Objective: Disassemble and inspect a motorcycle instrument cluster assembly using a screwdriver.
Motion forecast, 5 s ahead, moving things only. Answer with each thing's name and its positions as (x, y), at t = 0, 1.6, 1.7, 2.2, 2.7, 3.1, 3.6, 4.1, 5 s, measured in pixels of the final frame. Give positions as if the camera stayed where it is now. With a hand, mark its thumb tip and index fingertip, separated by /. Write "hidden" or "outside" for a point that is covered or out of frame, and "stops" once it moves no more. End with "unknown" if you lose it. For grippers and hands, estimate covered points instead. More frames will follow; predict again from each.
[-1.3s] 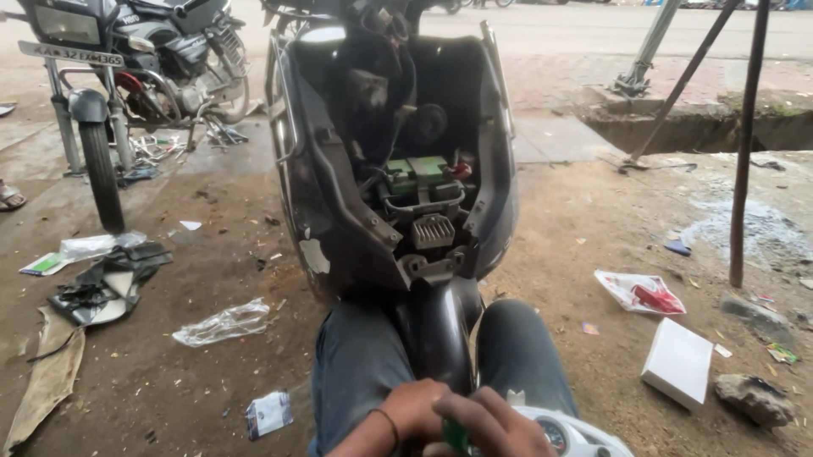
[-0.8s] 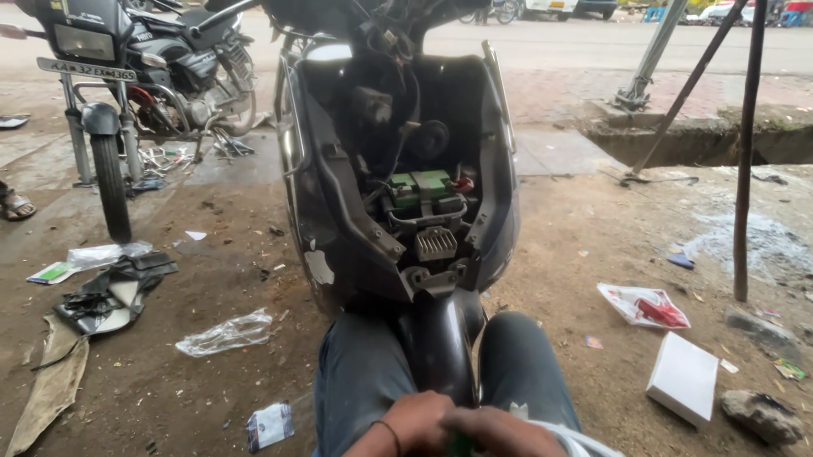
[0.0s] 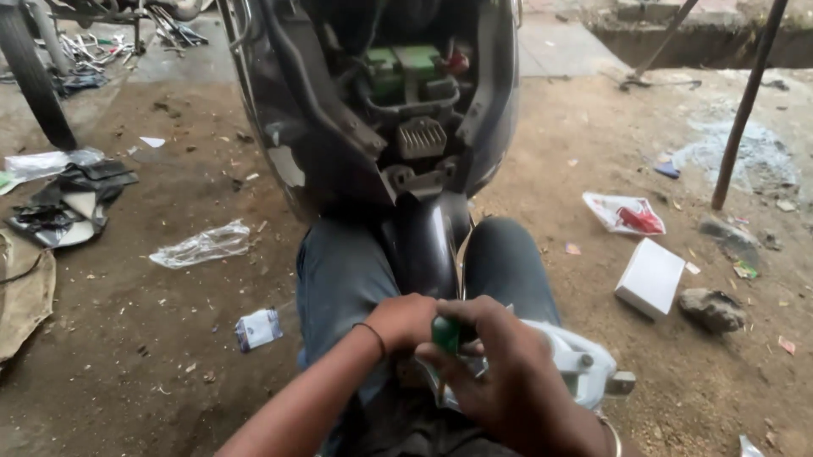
white instrument cluster: (540, 362) (539, 340) (539, 340) (526, 350) (511, 368) (518, 358) (516, 353) (524, 351) (529, 345)
green-handled screwdriver: (446, 335) (463, 355) (466, 355) (451, 381) (450, 367) (456, 355) (450, 384) (454, 386) (458, 369)
right hand: (429, 360)/(441, 312) (448, 385)/(438, 333) (452, 383)/(444, 332) (438, 405)/(432, 350) (458, 385)/(414, 334) (440, 369)/(442, 318) (442, 403)/(411, 359) (449, 419)/(413, 347) (440, 398)/(415, 333)

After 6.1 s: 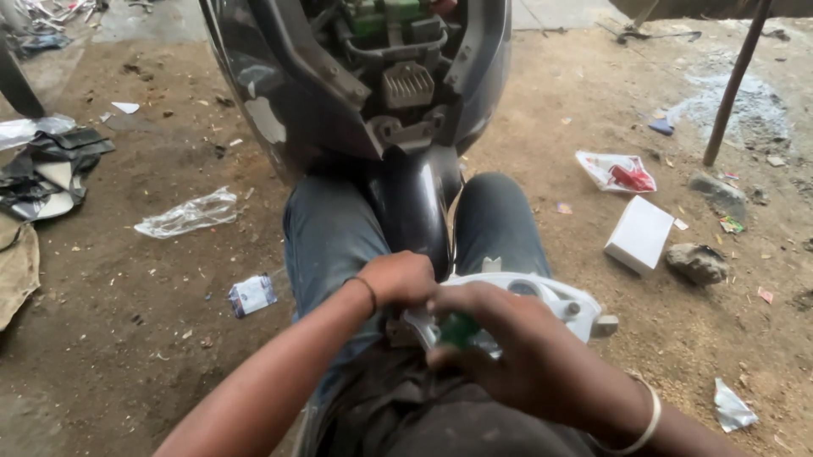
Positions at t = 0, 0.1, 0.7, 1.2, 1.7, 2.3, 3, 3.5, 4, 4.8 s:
white instrument cluster: (508, 308) (504, 316) (508, 349) (502, 291) (494, 320) (510, 319) (523, 325) (521, 322) (519, 320) (527, 301)
green-handled screwdriver: (453, 333) (476, 346) (633, 347) (617, 264) (614, 309) (635, 325) (652, 340) (645, 341) (639, 342) (632, 339)
small silver screws: hidden hidden hidden hidden (386, 339) (438, 365) hidden hidden hidden (381, 395)
left hand: (444, 296)/(418, 305) (458, 304)/(412, 315) (470, 371)/(405, 338) (462, 351)/(406, 333) (376, 332)/(392, 314) (423, 338)/(450, 327) (385, 384)/(388, 380) (369, 364)/(363, 358) (326, 276)/(308, 274) (370, 378)/(392, 363)
right hand: (440, 360)/(438, 308) (475, 377)/(474, 325) (608, 342)/(603, 314) (597, 257)/(579, 230) (581, 310)/(582, 272) (589, 321)/(597, 276) (620, 337)/(627, 307) unknown

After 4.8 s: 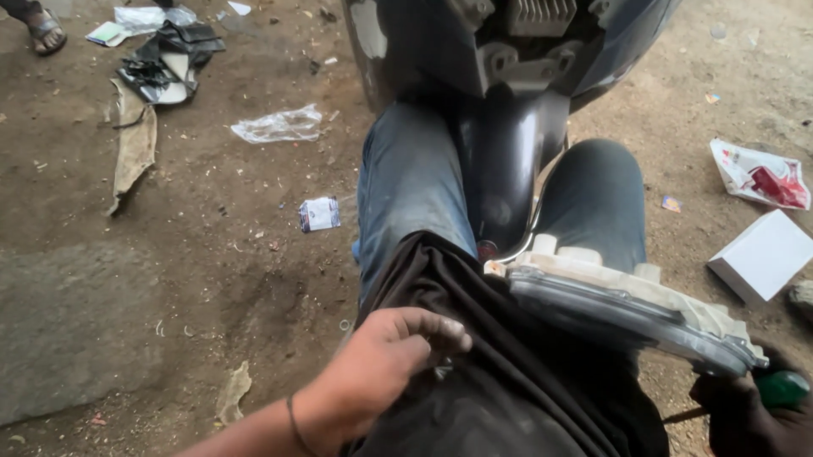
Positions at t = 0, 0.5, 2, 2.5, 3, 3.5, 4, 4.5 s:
white instrument cluster: (622, 311) (623, 306) (589, 309) (609, 328) (629, 326) (627, 331) (620, 334) (626, 338)
green-handled screwdriver: (762, 394) (765, 388) (767, 383) (769, 424) (717, 414) (704, 437) (692, 430) (704, 423)
left hand: (433, 348)/(462, 339) (423, 374)/(466, 349) (472, 326)/(505, 311) (672, 355)/(697, 324) (686, 380)/(673, 349) (655, 389)/(704, 312) (644, 383)/(685, 333) (657, 380)/(702, 341)
right hand: (739, 372)/(741, 352) (740, 372)/(744, 352) (717, 372)/(729, 329) (694, 405)/(732, 367) (678, 381)/(683, 359) (666, 400)/(683, 392) (656, 391)/(677, 383) (667, 385)/(684, 378)

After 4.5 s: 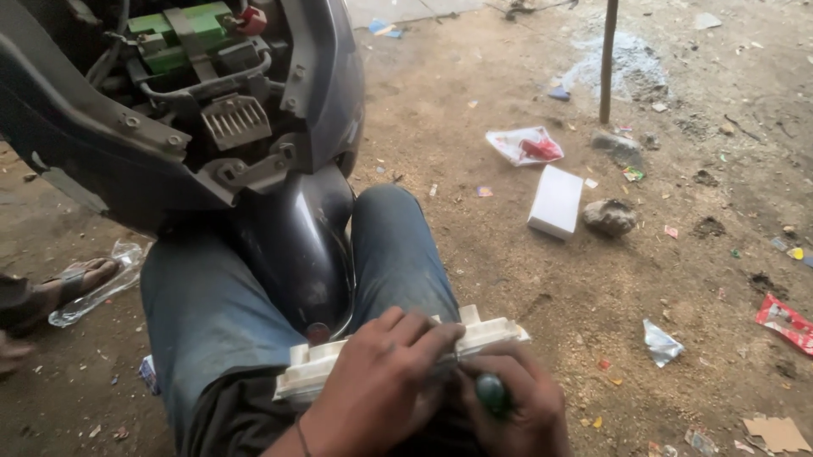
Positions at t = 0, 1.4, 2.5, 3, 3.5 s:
white instrument cluster: (404, 359) (402, 338) (394, 347) (402, 336) (406, 338)
green-handled screwdriver: (492, 394) (486, 353) (547, 376) (527, 417) (503, 413)
left hand: (441, 382)/(454, 331) (436, 345)/(438, 301) (442, 351)/(442, 314) (443, 337)/(440, 299) (439, 335)/(435, 297)
right hand: (460, 375)/(466, 363) (450, 339)/(454, 341) (518, 366)/(514, 349) outside/(673, 446) outside/(549, 449)

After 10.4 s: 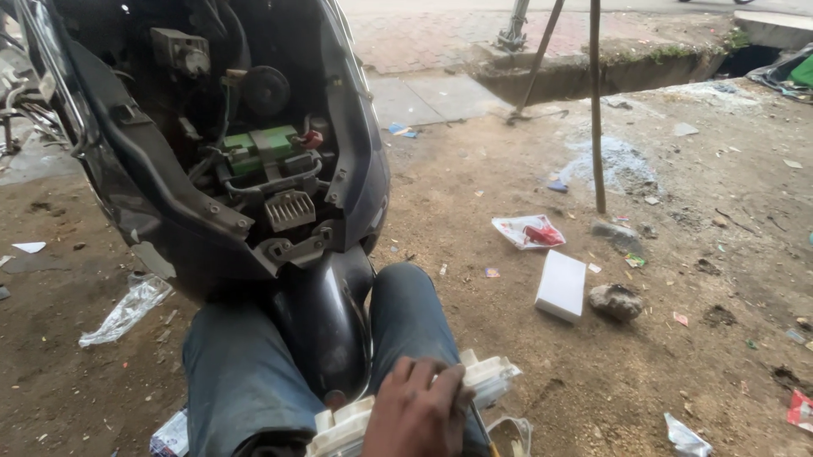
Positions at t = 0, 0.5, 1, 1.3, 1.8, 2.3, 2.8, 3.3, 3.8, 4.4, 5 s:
white instrument cluster: (417, 406) (418, 394) (404, 375) (417, 364) (399, 366) (394, 367) (395, 377) (399, 376) (406, 380) (406, 376) (408, 372)
green-handled screwdriver: hidden hidden (496, 420) (496, 419) (498, 413) (499, 399) (506, 412) (510, 416) (515, 420) (511, 410) (512, 411)
left hand: (473, 399)/(460, 376) (451, 387)/(445, 364) (428, 344)/(426, 331) (432, 351)/(428, 327) (437, 364)/(411, 315) (438, 361)/(412, 316) (441, 369)/(420, 321) (445, 374)/(425, 326) (452, 375)/(433, 328) (449, 371)/(427, 323) (450, 369)/(429, 322)

